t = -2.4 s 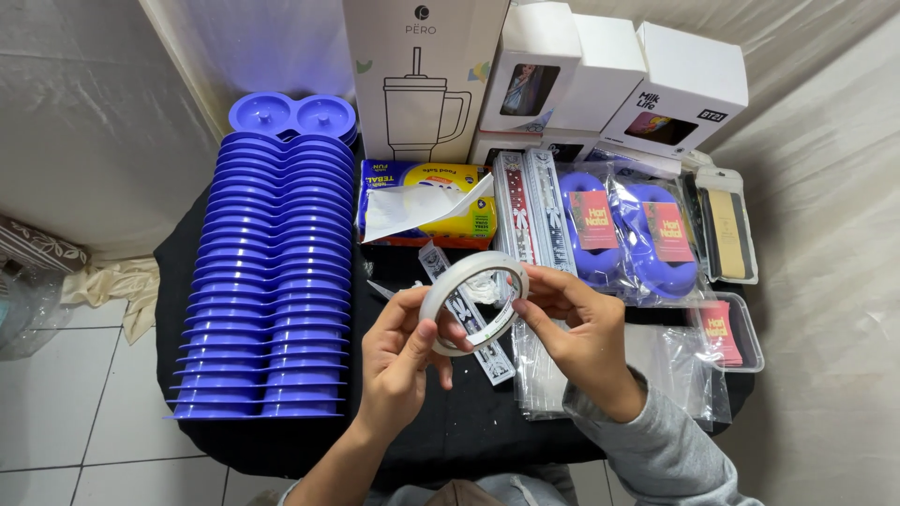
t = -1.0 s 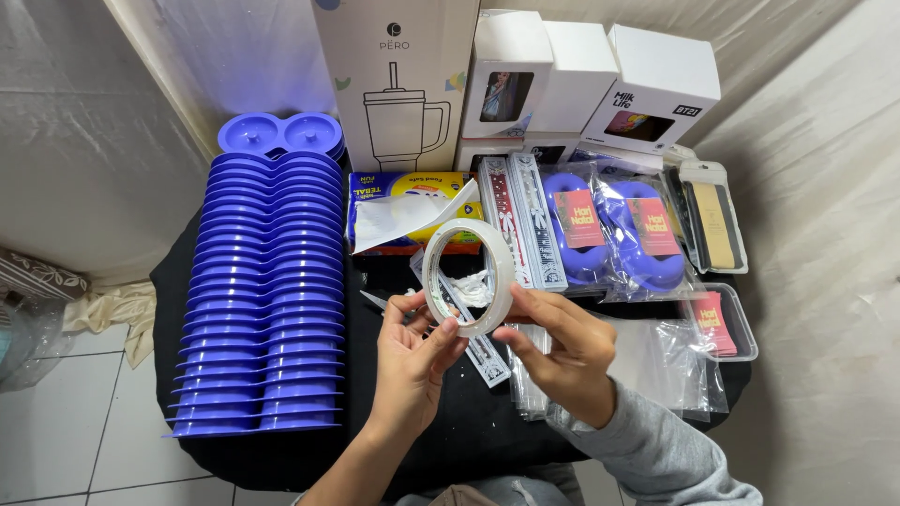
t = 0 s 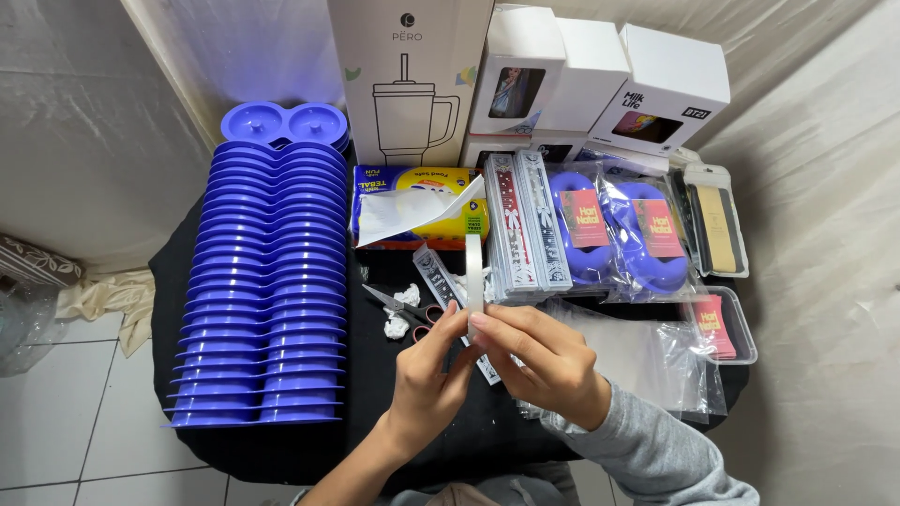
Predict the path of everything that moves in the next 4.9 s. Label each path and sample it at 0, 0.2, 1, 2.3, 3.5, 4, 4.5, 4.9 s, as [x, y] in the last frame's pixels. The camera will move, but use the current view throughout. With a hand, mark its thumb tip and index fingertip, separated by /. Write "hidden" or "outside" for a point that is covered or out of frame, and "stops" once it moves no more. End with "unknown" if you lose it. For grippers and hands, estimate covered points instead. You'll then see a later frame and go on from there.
roll of tape: [474, 285] [473, 286] [446, 298] [458, 337] [455, 366] stops
left hand: [474, 342]/[475, 313] [475, 343]/[479, 317] [449, 309]/[439, 281] [448, 324]/[464, 337] [459, 354]/[470, 340] [452, 354]/[464, 340] [455, 355]/[464, 342] [460, 356]/[469, 343]
right hand: [480, 335]/[476, 319] [483, 339]/[478, 320] [475, 343]/[472, 326] [482, 337]/[476, 326] [479, 363]/[482, 360] [476, 365]/[475, 358] [474, 363]/[474, 354] [480, 356]/[479, 355]

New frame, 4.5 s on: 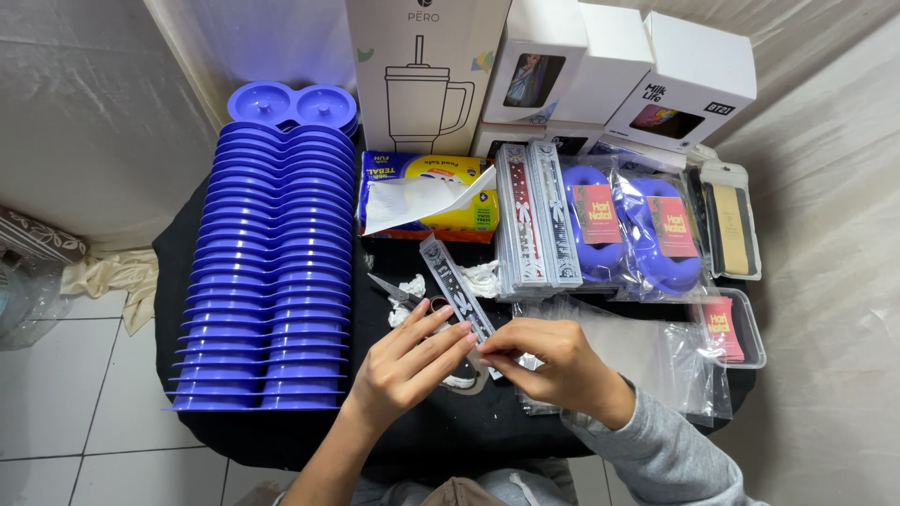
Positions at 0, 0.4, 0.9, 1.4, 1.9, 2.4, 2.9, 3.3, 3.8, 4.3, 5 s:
roll of tape: [457, 360] [458, 360] [463, 357] [471, 347] [466, 348] [460, 342] [431, 346] [427, 350] [436, 348] [435, 354] [443, 363]
black and pink scissors: [412, 301] [412, 301] [412, 301] [412, 301] [412, 301] [412, 301] [412, 309] [403, 302] [462, 314] [482, 333] [482, 334]
left hand: [462, 353]/[472, 340] [466, 353]/[477, 340] [456, 333]/[470, 321] [494, 353]/[477, 319] [485, 349]/[476, 325] [465, 347]/[468, 326] [434, 342]/[424, 316] [426, 341]/[418, 309] [426, 345]/[419, 315] [440, 352]/[435, 319] [450, 357]/[449, 323]
right hand: [481, 361]/[481, 352] [487, 353]/[487, 353] [478, 337]/[485, 340] [481, 321]/[491, 324] [480, 322]/[487, 325] [471, 331]/[482, 329] [441, 305]/[440, 302] [421, 334]/[430, 306] [480, 333]/[482, 313] [511, 380]/[512, 337] [516, 384]/[508, 339]

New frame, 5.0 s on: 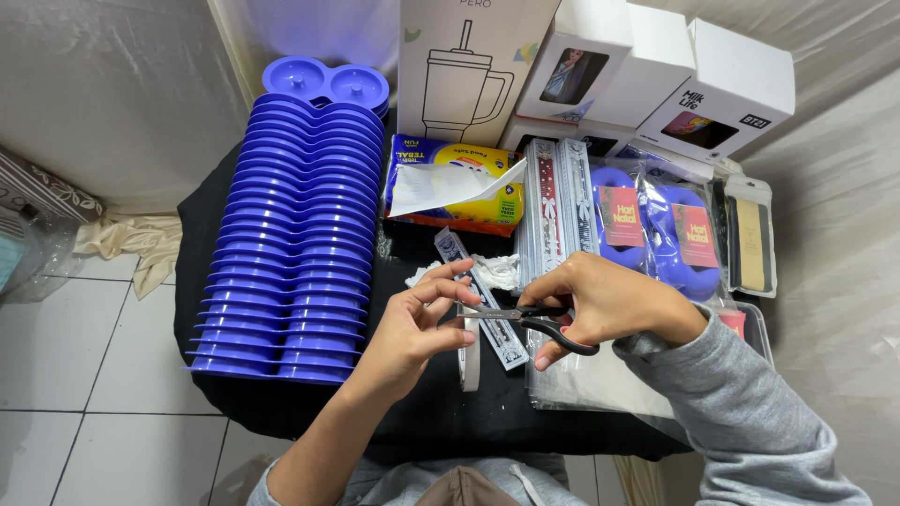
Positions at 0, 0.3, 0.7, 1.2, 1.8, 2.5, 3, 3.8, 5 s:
roll of tape: [468, 346] [468, 345] [466, 344] [466, 343] [433, 330] [430, 324] stops
black and pink scissors: [520, 316] [520, 314] [520, 311] [521, 311] [523, 316] [468, 357] stops
long narrow patterned box: [481, 298] [481, 298] [481, 298] [481, 298] [481, 298] [481, 298] [481, 298] [477, 296] [517, 306]
left hand: [479, 339]/[479, 306] [477, 338]/[480, 305] [477, 337]/[480, 305] [477, 337]/[481, 302] [444, 339]/[422, 252] [443, 351]/[464, 271] [445, 350]/[467, 285] [456, 339]/[460, 255] [524, 317]/[512, 297]
right hand: [538, 372]/[532, 329] [538, 370]/[531, 326] [537, 365]/[535, 326] [534, 363]/[538, 329] [538, 368]/[544, 317] [462, 331]/[463, 328] [466, 292]/[464, 284] [488, 322]/[486, 292] [526, 317]/[570, 278]

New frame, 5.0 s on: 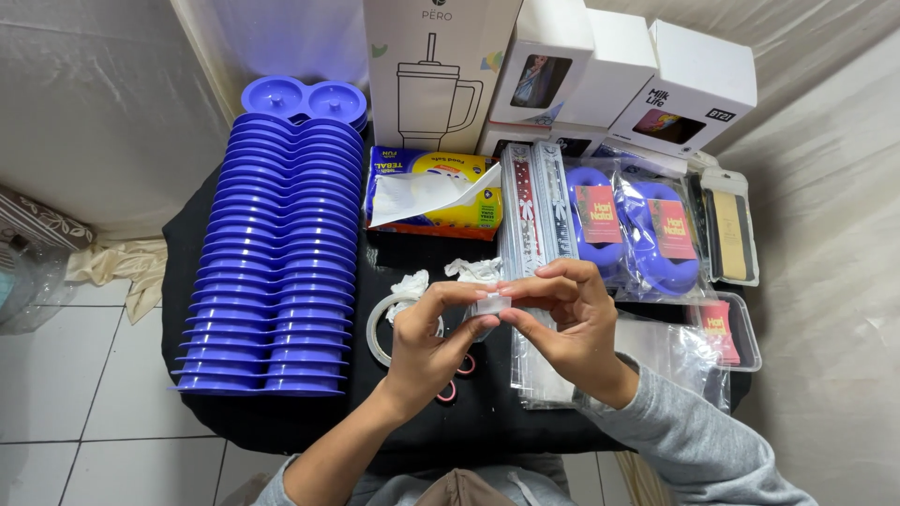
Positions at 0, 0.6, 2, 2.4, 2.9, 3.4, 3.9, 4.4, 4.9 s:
long narrow patterned box: [489, 305] [505, 303] [511, 311] [513, 310] [523, 312] [529, 322] [527, 325] [526, 325] [509, 342]
left hand: [497, 315]/[484, 297] [500, 312]/[498, 304] [515, 320]/[514, 306] [516, 319]/[513, 307] [525, 323]/[521, 313] [532, 332]/[528, 324] [531, 336]/[531, 328] [528, 334]/[525, 327] [524, 345]/[538, 332]
right hand: [500, 316]/[540, 275] [512, 310]/[541, 265] [524, 298]/[530, 302] [519, 306]/[517, 281] [542, 301]/[544, 304] [541, 313]/[551, 307] [543, 319]/[547, 316] [534, 314]/[540, 310] [532, 341]/[548, 345]

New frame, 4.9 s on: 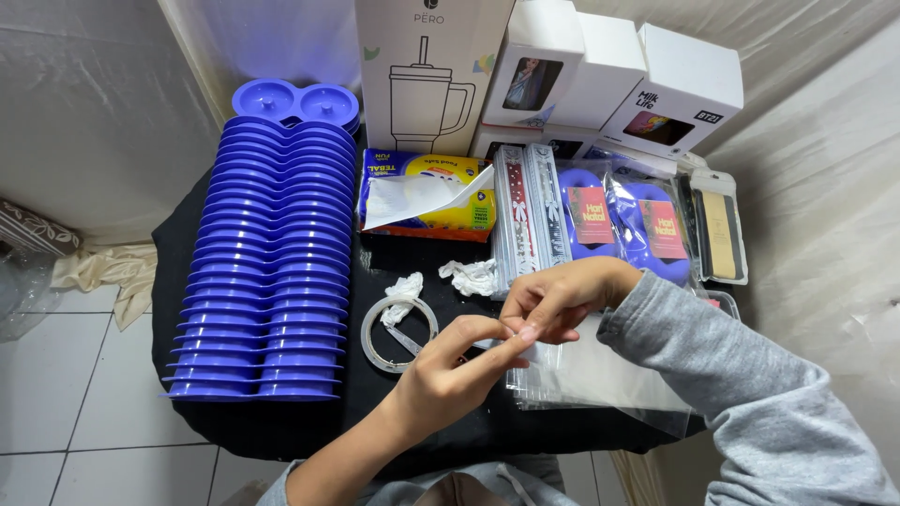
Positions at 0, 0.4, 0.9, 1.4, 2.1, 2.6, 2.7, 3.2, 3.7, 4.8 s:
roll of tape: [399, 333] [399, 333] [399, 333] [399, 333] [399, 333] [399, 333] [399, 333] [399, 333] [399, 333] [389, 315]
black and pink scissors: [419, 350] [419, 350] [419, 350] [419, 350] [419, 350] [419, 350] [419, 350] [419, 350] [419, 350] [458, 344]
long narrow patterned box: [502, 342] [473, 304] [446, 294] [516, 276] [508, 228] [517, 220] stops
crumpled white tissue: [402, 298] [402, 298] [402, 298] [402, 298] [402, 298] [402, 298] [402, 298] [402, 298] [402, 298] [418, 279]
left hand: [517, 344]/[531, 331] [479, 310]/[469, 289] [371, 248]/[370, 248] [428, 297]/[411, 252] [508, 308]/[501, 272] [527, 294]/[512, 255] [528, 288]/[514, 255] [544, 285]/[539, 243] [470, 321]/[479, 296] [408, 353]/[404, 342]
right hand: [525, 340]/[541, 344] [485, 293]/[495, 309] [488, 349]/[490, 300] [592, 271]/[598, 233] [523, 335]/[518, 311] [556, 312]/[566, 279] [557, 310]/[574, 271] [559, 285]/[561, 256] [577, 327]/[581, 306] [450, 370]/[470, 341]

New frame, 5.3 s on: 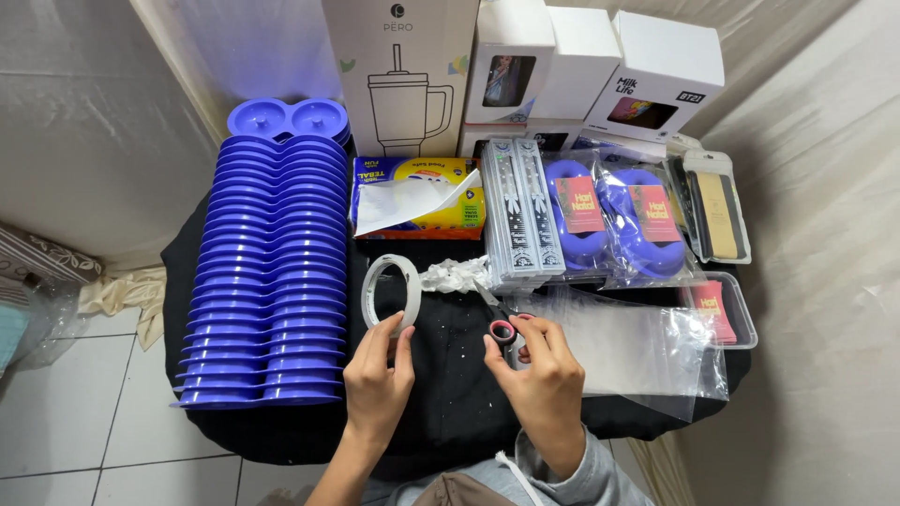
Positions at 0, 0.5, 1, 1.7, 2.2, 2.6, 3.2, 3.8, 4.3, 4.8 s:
black and pink scissors: [498, 318] [509, 328] [507, 316] [516, 311] [490, 322] [491, 333] [498, 350] [525, 322] [520, 315] [499, 321]
crumpled white tissue: [447, 277] [460, 301] [448, 295] [471, 262] [469, 264] [465, 265] [457, 258] [456, 246] [448, 241] [448, 241]
left hand: [407, 332]/[402, 317] [409, 322]/[409, 309] [454, 315]/[454, 301] [477, 291]/[482, 277] [459, 286]/[474, 271] [457, 290]/[470, 280] [443, 269]/[454, 262] [467, 283]/[474, 273] [457, 250]/[474, 234] [466, 281]/[465, 287]
right hand: [491, 340]/[509, 323] [511, 337]/[529, 330] [516, 333]/[529, 326] [526, 344]/[540, 331] [488, 355]/[493, 319] [474, 358]/[485, 341] [486, 387]/[501, 376] [505, 354]/[539, 319] [505, 341]/[534, 304] [506, 350]/[513, 310]

